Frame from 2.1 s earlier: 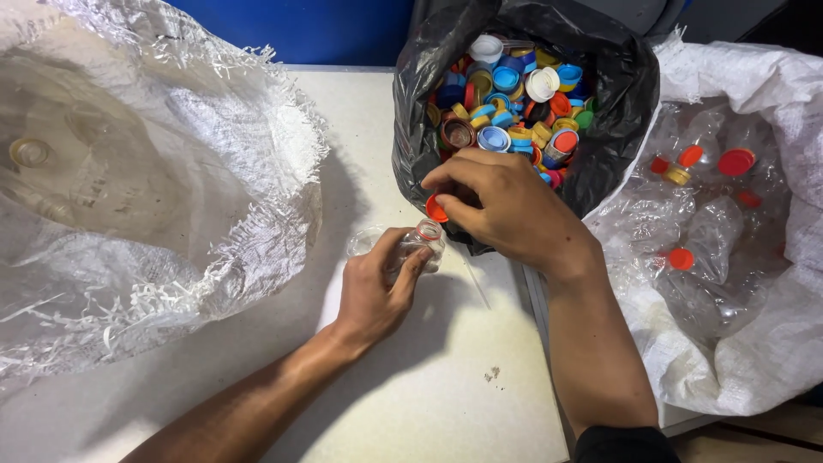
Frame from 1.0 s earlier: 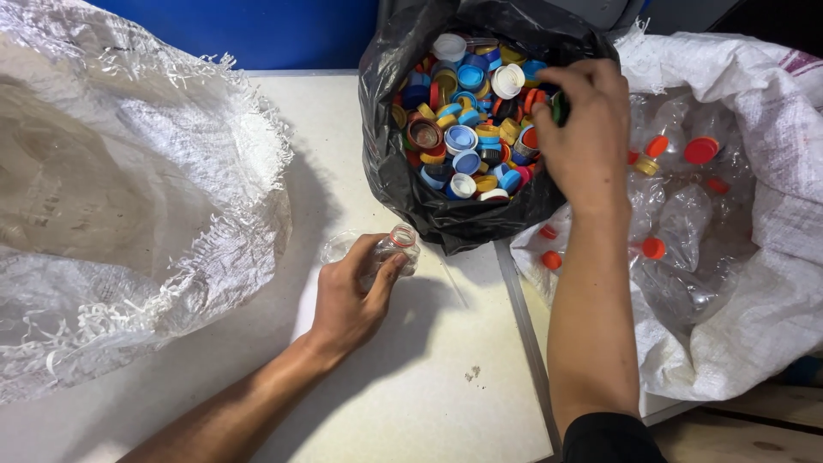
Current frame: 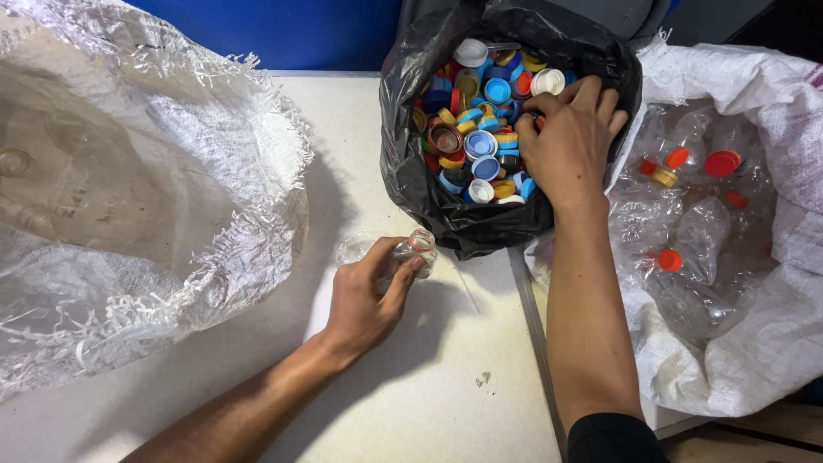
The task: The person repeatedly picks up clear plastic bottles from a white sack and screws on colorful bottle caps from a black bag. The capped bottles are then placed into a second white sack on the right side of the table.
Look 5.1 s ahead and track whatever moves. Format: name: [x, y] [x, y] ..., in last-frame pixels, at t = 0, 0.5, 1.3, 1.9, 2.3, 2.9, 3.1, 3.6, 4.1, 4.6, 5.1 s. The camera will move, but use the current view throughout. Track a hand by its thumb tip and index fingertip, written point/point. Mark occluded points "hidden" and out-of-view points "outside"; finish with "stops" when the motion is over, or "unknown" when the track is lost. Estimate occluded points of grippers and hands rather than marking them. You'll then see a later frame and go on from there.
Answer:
small orange bottle cap: hidden hidden [532, 132] [491, 128] [418, 221] [421, 242] [426, 241] [425, 241] [425, 243] [424, 246] [413, 238]
right hand: [526, 118]/[529, 110] [518, 129]/[532, 115] [512, 134]/[519, 106] [493, 122]/[506, 109] [427, 226]/[420, 208] [430, 256]/[425, 237] [435, 258]/[424, 226] [432, 255]/[413, 230] [411, 250]/[447, 249] [424, 255]/[421, 236] [396, 246]/[438, 239]

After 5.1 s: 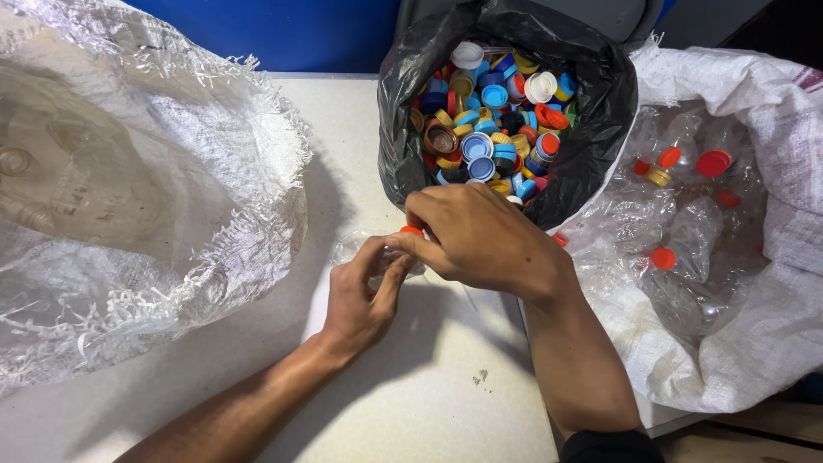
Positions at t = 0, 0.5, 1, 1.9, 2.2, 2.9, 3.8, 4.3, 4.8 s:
clear plastic bottle: [375, 253] [371, 246] [363, 251] [529, 213] [590, 216] [691, 220] [744, 227] hidden hidden
small orange bottle cap: [411, 234] hidden hidden [654, 206] outside [751, 183] [741, 213] hidden hidden
white woven sack with purple print: [702, 234] [702, 234] [702, 234] [702, 234] [702, 234] [702, 234] [754, 254] [753, 250] [742, 249]
clear bottle with wide red cap: [712, 163] [712, 163] [712, 163] [712, 163] [712, 163] [712, 163] [712, 163] [741, 144] [739, 172]
clear bottle with orange cap: [669, 158] [669, 158] [669, 158] [669, 158] [669, 158] [669, 158] [669, 158] [703, 127] [676, 173]
clear bottle with orange cap: [662, 258] [662, 258] [662, 258] [662, 258] [662, 258] [662, 258] [662, 258] [703, 263] [727, 256]
clear bottle with orange cap: [567, 266] [567, 266] [567, 266] [567, 266] [567, 266] [567, 266] [548, 319] hidden hidden
left hand: [408, 259]/[406, 245] [404, 264]/[402, 254] [398, 269]/[398, 264] [412, 280]/[377, 216] [409, 263]/[386, 202] [405, 257]/[386, 201] [563, 267]/[551, 260] [565, 276]/[561, 277] [565, 280]/[558, 283]
right hand: [395, 242]/[436, 235] [393, 231]/[385, 205] [364, 247]/[363, 228] [617, 209]/[624, 187] outside [724, 184]/[756, 178] [553, 321]/[576, 267] [626, 218]/[649, 183] [647, 197]/[682, 175]

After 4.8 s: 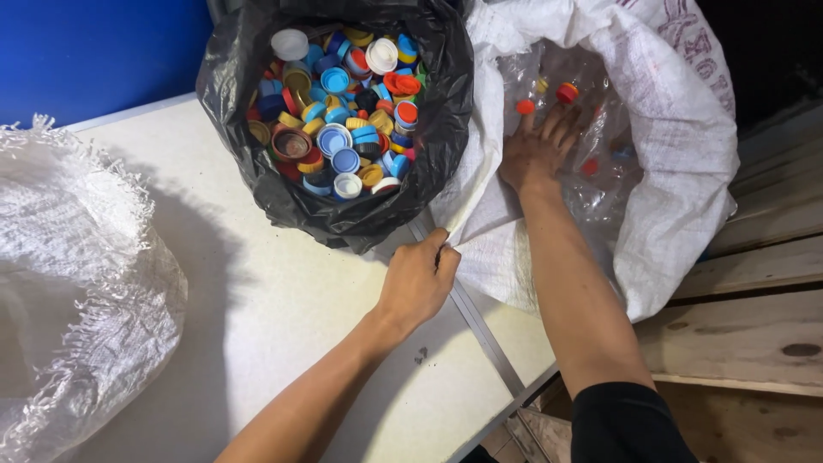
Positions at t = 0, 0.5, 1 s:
clear bottle with wide red cap: [567, 93] [548, 85] [548, 85]
clear bottle with orange cap: [590, 167] [565, 162] [573, 112]
right hand: [510, 137]/[533, 106] [530, 223]/[532, 182] [547, 167]/[543, 135]

